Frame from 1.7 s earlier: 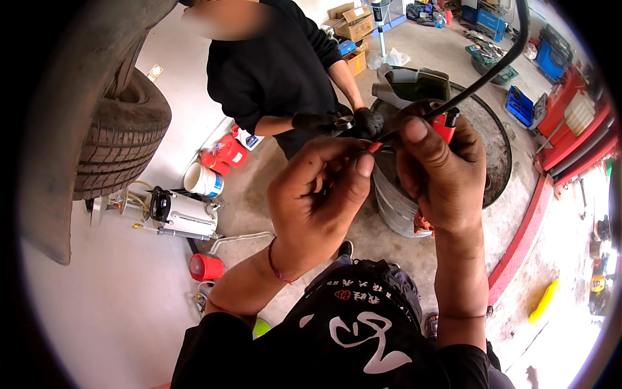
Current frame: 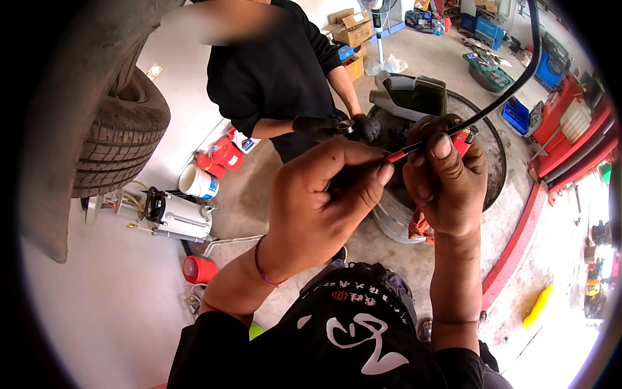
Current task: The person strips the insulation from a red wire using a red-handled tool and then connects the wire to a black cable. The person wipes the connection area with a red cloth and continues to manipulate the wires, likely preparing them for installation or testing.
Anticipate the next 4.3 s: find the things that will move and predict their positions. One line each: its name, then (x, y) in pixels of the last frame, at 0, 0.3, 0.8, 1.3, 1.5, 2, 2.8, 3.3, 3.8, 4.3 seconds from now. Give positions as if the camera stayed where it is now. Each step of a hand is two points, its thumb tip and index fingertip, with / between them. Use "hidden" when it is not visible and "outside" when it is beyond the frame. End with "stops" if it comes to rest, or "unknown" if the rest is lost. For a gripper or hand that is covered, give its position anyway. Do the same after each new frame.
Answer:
red torch lighter: (461, 143) (458, 150) (464, 151) (464, 157) (469, 157) (466, 157) (412, 182) (452, 144) (462, 147) (469, 149)
black cable: (520, 83) (504, 84) (520, 85) (515, 86) (518, 88) (535, 91) (479, 79) (473, 82) (497, 81) (499, 84)
red wire with red sleeve: (394, 158) (384, 168) (388, 168) (403, 168) (411, 166) (400, 162) (383, 155) (385, 158) (377, 158) (399, 157)
left hand: (382, 178)/(378, 164) (389, 175)/(387, 154) (398, 179)/(394, 160) (398, 176)/(396, 163) (405, 180)/(397, 166) (399, 170)/(394, 156) (379, 171)/(364, 147) (379, 173)/(378, 161) (384, 165)/(378, 147) (392, 172)/(386, 164)
right hand: (442, 135)/(422, 134) (439, 142)/(419, 146) (450, 139)/(421, 142) (447, 145)/(418, 149) (453, 146)/(427, 149) (448, 141)/(424, 137) (429, 150)/(403, 169) (444, 131)/(414, 125) (438, 133)/(417, 129) (445, 137)/(422, 135)

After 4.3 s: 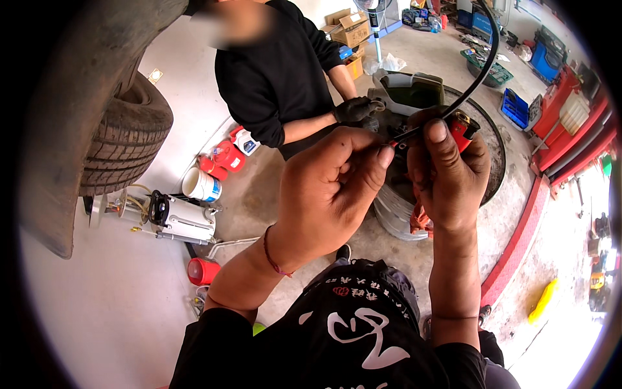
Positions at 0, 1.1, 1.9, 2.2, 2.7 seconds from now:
red torch lighter: (460, 134) (460, 145) (419, 174) (427, 170) (418, 178)
black cable: (484, 70) (490, 79) (501, 82) (502, 81) (514, 90)
red wire with red sleeve: (392, 144) (392, 145) (398, 147) (397, 146) (401, 159)
left hand: (385, 158)/(381, 151) (377, 167)/(377, 153) (377, 168)/(373, 160) (376, 163)/(371, 153) (374, 159)/(380, 175)
right hand: (435, 123)/(414, 123) (481, 116)/(437, 115) (436, 140)/(414, 160) (444, 139)/(418, 153) (437, 149)/(415, 158)

